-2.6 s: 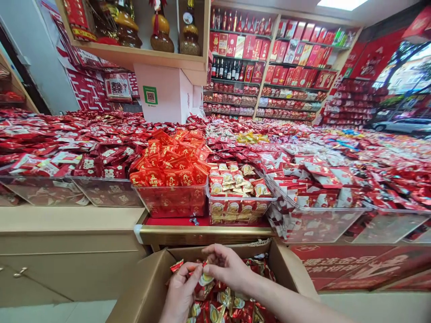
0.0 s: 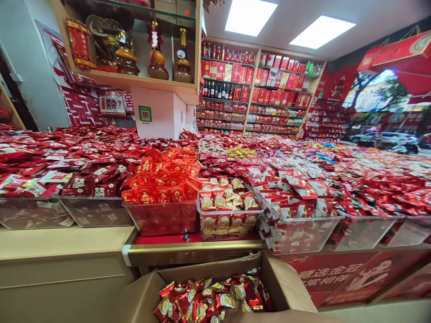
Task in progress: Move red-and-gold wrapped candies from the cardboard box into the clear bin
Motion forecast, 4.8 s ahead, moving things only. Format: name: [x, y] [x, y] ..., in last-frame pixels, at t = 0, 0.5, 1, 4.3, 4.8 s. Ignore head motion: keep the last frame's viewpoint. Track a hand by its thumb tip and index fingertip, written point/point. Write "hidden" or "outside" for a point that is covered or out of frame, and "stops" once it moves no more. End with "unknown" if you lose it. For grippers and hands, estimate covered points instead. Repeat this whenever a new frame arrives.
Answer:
red-and-gold wrapped candy: hidden outside [199, 293] hidden hidden

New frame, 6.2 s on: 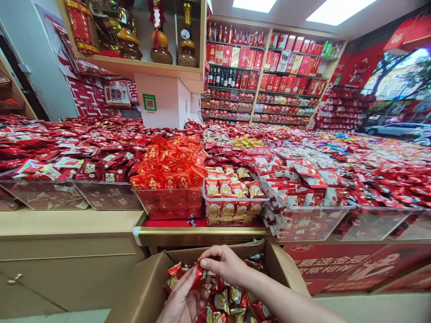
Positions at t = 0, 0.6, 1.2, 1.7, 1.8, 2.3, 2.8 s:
red-and-gold wrapped candy: [199, 274] [202, 260] [198, 269] [195, 261] [197, 264] [206, 258] [243, 171]
left hand: [198, 268]/[203, 266] [200, 271]/[197, 261] [191, 264]/[190, 262] [191, 266]/[190, 260] [193, 268]/[193, 264] [185, 264]/[188, 261] [200, 271]/[200, 270]
right hand: [201, 262]/[199, 262] [205, 254]/[208, 256] [201, 259]/[207, 261] [204, 253]/[208, 261] [200, 267]/[200, 264] [205, 263]/[204, 259] [248, 175]/[242, 166]

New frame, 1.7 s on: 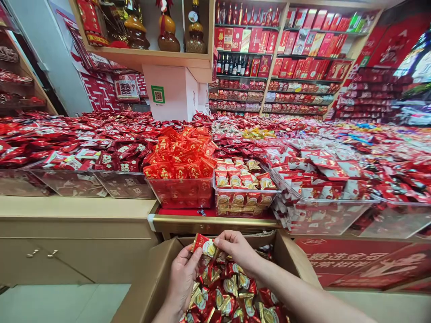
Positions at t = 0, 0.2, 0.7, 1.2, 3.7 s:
red-and-gold wrapped candy: [205, 246] [206, 249] [216, 244] [253, 162] hidden
left hand: [201, 250]/[200, 245] [204, 252]/[203, 249] [196, 248]/[198, 246] [209, 255]/[209, 254] [197, 245]/[199, 241]
right hand: [213, 240]/[217, 247] [210, 251]/[209, 249] [215, 248]/[214, 244] [258, 166]/[252, 157] [224, 244]/[227, 253]

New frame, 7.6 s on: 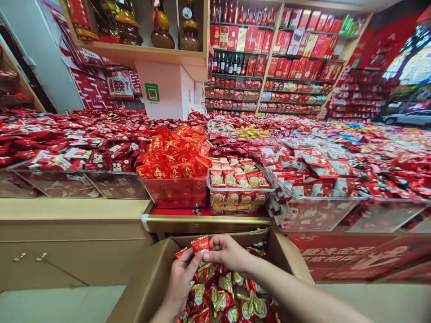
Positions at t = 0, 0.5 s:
right hand: [203, 258]/[207, 255] [200, 268]/[207, 257]

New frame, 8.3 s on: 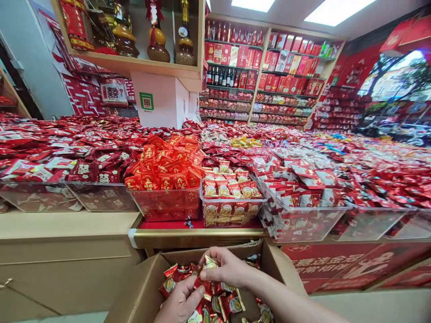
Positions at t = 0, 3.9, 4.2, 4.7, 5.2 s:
red-and-gold wrapped candy: hidden [188, 284] [192, 283] [195, 289] [192, 275]
left hand: [205, 285]/[214, 278] [186, 263]/[188, 268] [190, 256]/[192, 247] [195, 258]/[195, 253] [185, 251]/[187, 248]
right hand: [204, 274]/[206, 262] [187, 284]/[186, 273] [203, 246]/[194, 243] [199, 263]/[188, 249] [192, 270]/[193, 261]

